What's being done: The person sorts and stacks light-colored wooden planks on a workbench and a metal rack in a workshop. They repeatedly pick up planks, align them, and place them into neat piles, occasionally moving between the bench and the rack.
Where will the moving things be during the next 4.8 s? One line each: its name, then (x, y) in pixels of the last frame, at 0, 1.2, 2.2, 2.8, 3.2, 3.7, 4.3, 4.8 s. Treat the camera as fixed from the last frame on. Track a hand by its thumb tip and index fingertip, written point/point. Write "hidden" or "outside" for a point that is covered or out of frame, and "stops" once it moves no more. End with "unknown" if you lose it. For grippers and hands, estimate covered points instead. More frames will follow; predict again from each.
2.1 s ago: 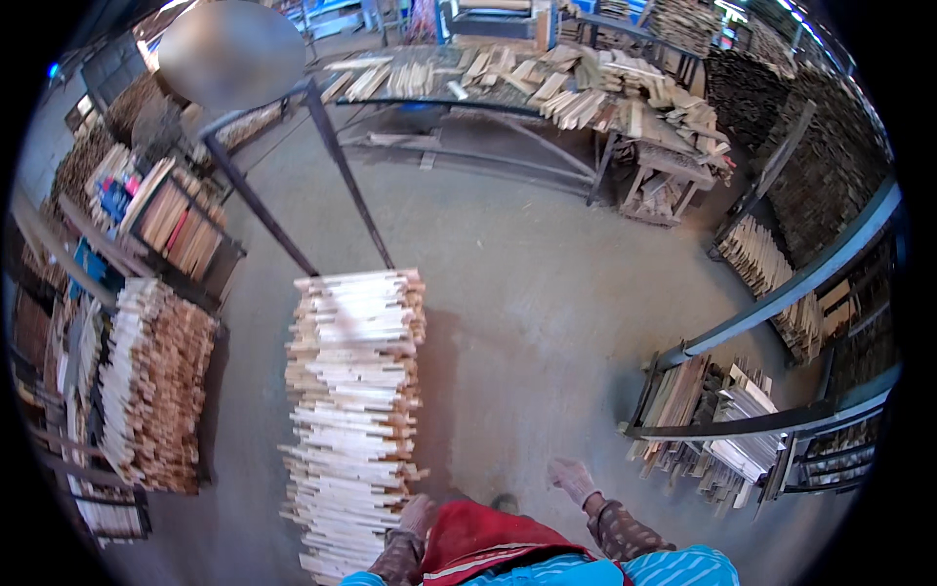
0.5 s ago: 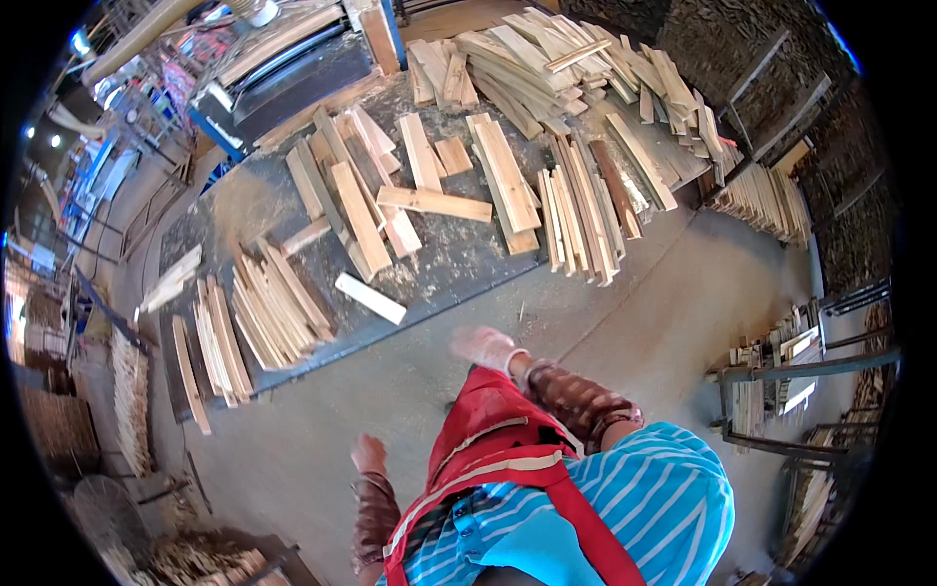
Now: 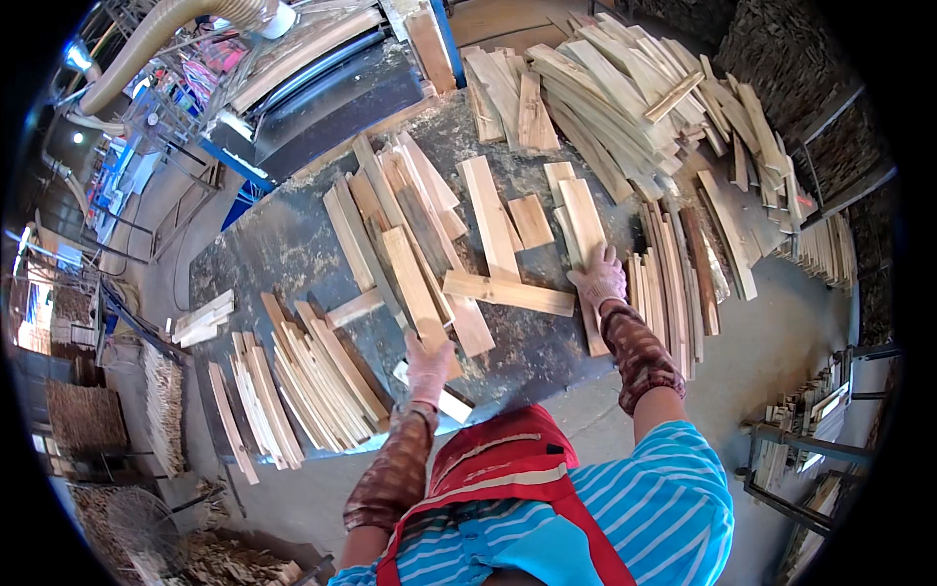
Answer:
medium tan plank: (414, 289) (321, 290) (253, 237) stops
medium light plank: (584, 227) (440, 149) (336, 273) (340, 281) stops
long tan plank: hidden (365, 236) (365, 236) (367, 225) (279, 268) (282, 386) hidden hidden
long streaked yellowish plank: hidden hidden (362, 224) (362, 224) (362, 224) (383, 235) (366, 268) (387, 260)
short knotty plank: (508, 293) (473, 281) (502, 266) stops
left hand: (449, 347)/(412, 333) (347, 320)/(370, 313) (312, 250)/(311, 248) (371, 244)/(376, 245) (277, 279)/(278, 279) (302, 414)/(307, 417) (310, 360)/(302, 351) (391, 321)/(394, 305)
right hand: (576, 276)/(604, 242) (480, 223)/(488, 181) (374, 308)/(368, 280) (411, 298)/(398, 277) (414, 289)/(401, 264) (427, 261)/(425, 243) (389, 312)/(389, 292) (399, 333)/(408, 329)

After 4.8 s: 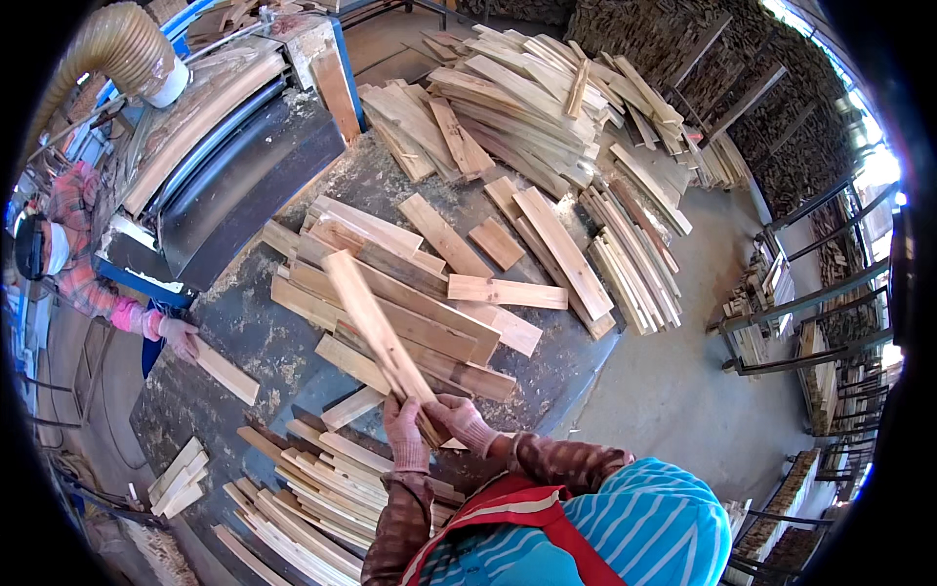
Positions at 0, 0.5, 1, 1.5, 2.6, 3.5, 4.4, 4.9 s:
medium light plank: (354, 365) (387, 381) (374, 383) (356, 414) (271, 525) (302, 509) hidden hidden
long streaked yellowish plank: (381, 337) (470, 179) (435, 134) hidden hidden hidden hidden hidden
medium cream plank: hidden hidden (375, 345) (383, 366) (385, 400) (356, 389) (344, 441) (162, 400)
left hand: (410, 399)/(400, 381) (414, 402)/(399, 412) (407, 401)/(404, 396) (375, 426)/(378, 416) (309, 521)/(320, 519) (328, 507)/(324, 514) (290, 466)/(267, 448) (184, 428)/(165, 434)
right hand: (426, 406)/(425, 398) (495, 242)/(495, 244) (432, 381)/(409, 354) (439, 394)/(422, 380) (402, 410)/(409, 425) (396, 427)/(369, 414) (331, 435)/(325, 438) (449, 358)/(452, 318)

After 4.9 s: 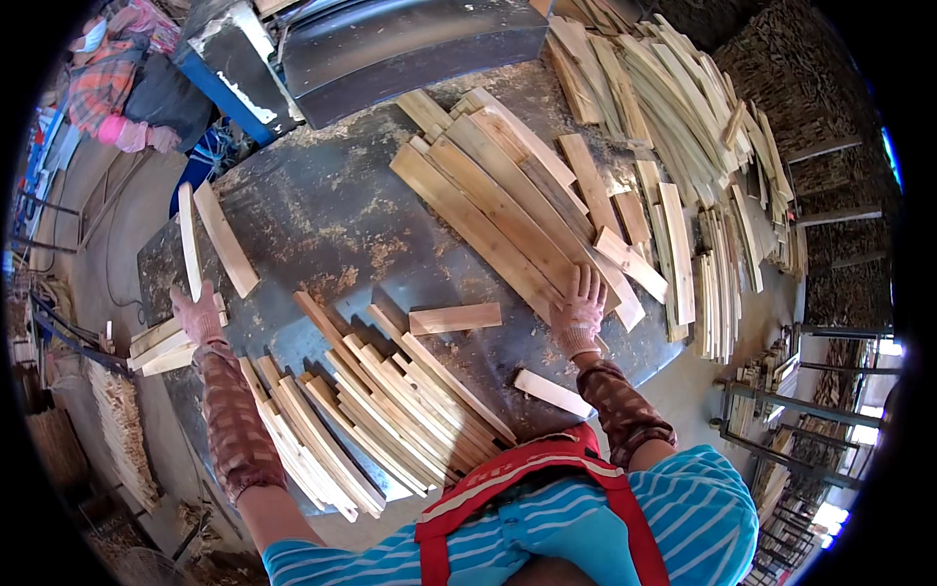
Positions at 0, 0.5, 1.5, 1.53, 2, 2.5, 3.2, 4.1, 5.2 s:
orange-brown knotty plank: hidden hidden (404, 309) (403, 312) (458, 294) (460, 281) stops
long pale plank: (471, 231) (471, 231) (471, 231) (471, 231) (499, 249) (383, 247) (440, 306) (392, 340) (416, 357)
left hand: (214, 282)/(185, 283) (494, 334)/(477, 315) (394, 345)/(436, 337) (390, 347)/(431, 339) (475, 320)/(469, 316) (459, 317)/(449, 299) (331, 428)/(341, 425) (359, 432)/(345, 436) (438, 371)/(422, 357)
right hand: (554, 302)/(577, 265) (551, 295)/(559, 274) (545, 333)/(538, 303) (546, 331)/(537, 302) (567, 306)/(555, 295) (467, 367)/(470, 318) (508, 372)/(498, 332) (446, 398)/(442, 357) (459, 404)/(452, 385)

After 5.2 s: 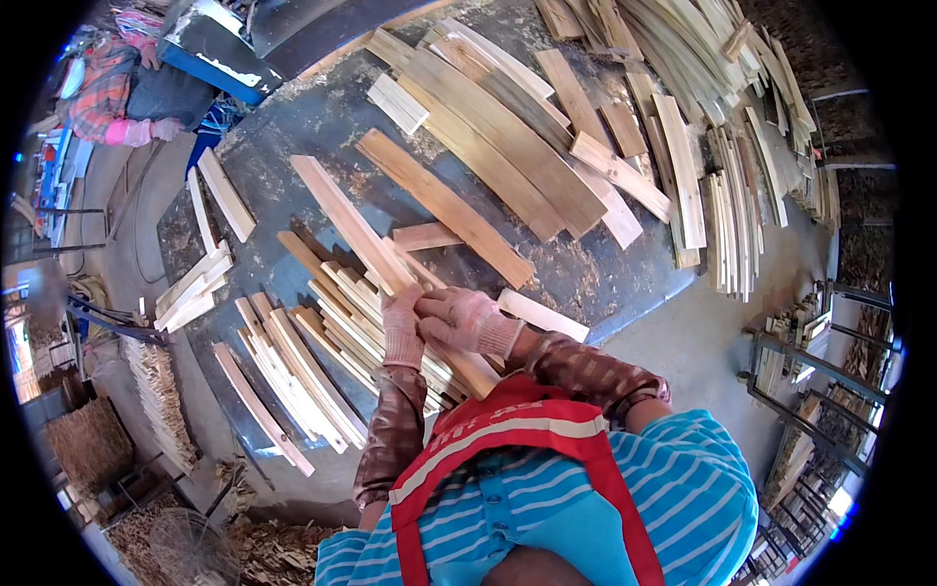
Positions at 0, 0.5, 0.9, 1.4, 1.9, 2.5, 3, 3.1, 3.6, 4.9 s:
orange-brown knotty plank: (445, 205) (431, 202) (543, 139) (597, 98) (646, 117) (644, 148) (651, 158) (641, 156) (698, 255) (735, 67)
long pale plank: (384, 271) (334, 217) (336, 149) stops
wide pinkish plank: (508, 139) (508, 139) (508, 139) (508, 139) (508, 139) (508, 139) (508, 139) (508, 139) (508, 139) (452, 175)
left hand: (415, 290)/(402, 277) (334, 212)/(339, 205) (387, 202)/(388, 199) (477, 305)/(469, 297) (479, 304)/(465, 296) (476, 291)/(464, 282) (535, 293)/(528, 276) (588, 299)/(578, 284) (568, 285)/(546, 265) (493, 254)/(485, 235)
right hand: (429, 320)/(425, 303) (506, 264)/(511, 236) (562, 250)/(592, 219) (618, 221)/(634, 201) (647, 203)/(644, 188) (646, 215)/(644, 201) (642, 232)/(639, 220) (632, 239)/(631, 230) (685, 315)/(679, 306) (529, 231)/(520, 187)

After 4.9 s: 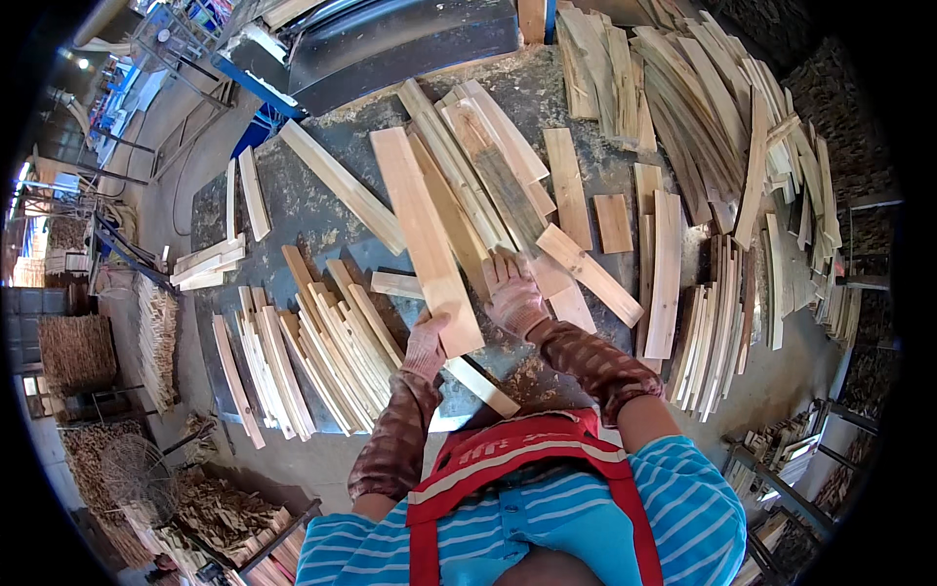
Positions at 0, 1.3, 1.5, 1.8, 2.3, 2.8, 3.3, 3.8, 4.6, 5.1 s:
wide pinkish plank: (426, 239) (402, 230) (363, 256) (304, 268) (379, 237) (394, 213) (368, 222) (317, 189) (325, 255) (314, 255)
long pale knotted plank: (452, 212) (424, 248) (396, 217) (351, 183) (351, 185) (351, 187) (351, 187) hidden hidden hidden
cracked pale plank: (476, 190) (476, 190) (476, 190) (476, 190) (460, 192) (441, 237) (412, 247) (345, 192) stops
long plank with dark knots: hidden hidden hidden hidden hidden (435, 170) (435, 170) (444, 192) (368, 205) (331, 180)
left hand: (447, 317)/(447, 297) (435, 319)/(452, 309) (394, 332)/(398, 321) (344, 328)/(345, 319) (411, 309)/(411, 292) (434, 284)/(444, 271) (415, 311)/(416, 287) (358, 231)/(364, 226) (351, 308)/(347, 300) (345, 312)/(343, 307)
right hand: (488, 303)/(489, 261) (448, 366)/(479, 313) (436, 327)/(454, 276) (396, 249)/(398, 209) (474, 230)/(467, 216) (460, 275)/(458, 268) (502, 293)/(506, 255) (508, 277)/(487, 268) (470, 326)/(479, 282) (442, 275)/(443, 231)

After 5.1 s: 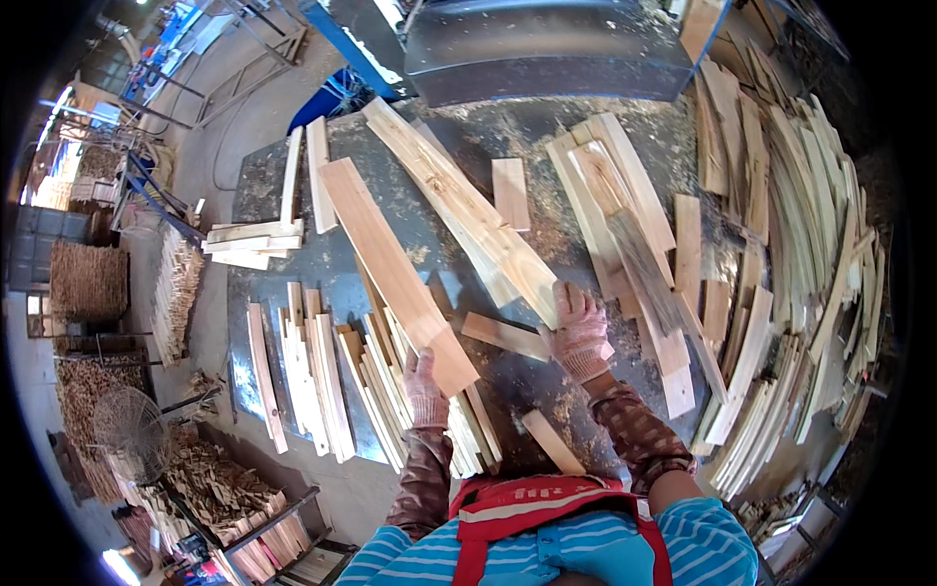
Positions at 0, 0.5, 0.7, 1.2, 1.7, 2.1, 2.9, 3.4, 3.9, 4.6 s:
wide pinkish plank: (398, 275) (392, 265) (389, 260) (380, 274) (351, 276) (338, 286) (343, 301) (474, 292) (528, 307) (494, 272)
long plank with dark knots: (468, 212) (427, 215) (426, 210) (432, 230) (425, 228) (414, 232) (426, 247) (538, 263) (589, 301) (593, 329)
left hand: (426, 350)/(420, 338) (435, 345)/(433, 327) (437, 349)/(435, 325) (435, 379)/(429, 341) (427, 397)/(424, 352) (420, 402)/(414, 355) (414, 402)/(404, 351) (494, 388)/(490, 362) (526, 379)/(525, 365) (495, 338)/(489, 320)
right hand: (547, 332)/(562, 286) (579, 350)/(605, 320) (590, 364)/(625, 334) (606, 380)/(640, 363) (603, 380)/(640, 360) (601, 382)/(634, 361) (595, 389)/(626, 364) (593, 415)/(627, 381) (601, 424)/(628, 398) (643, 322)/(674, 293)

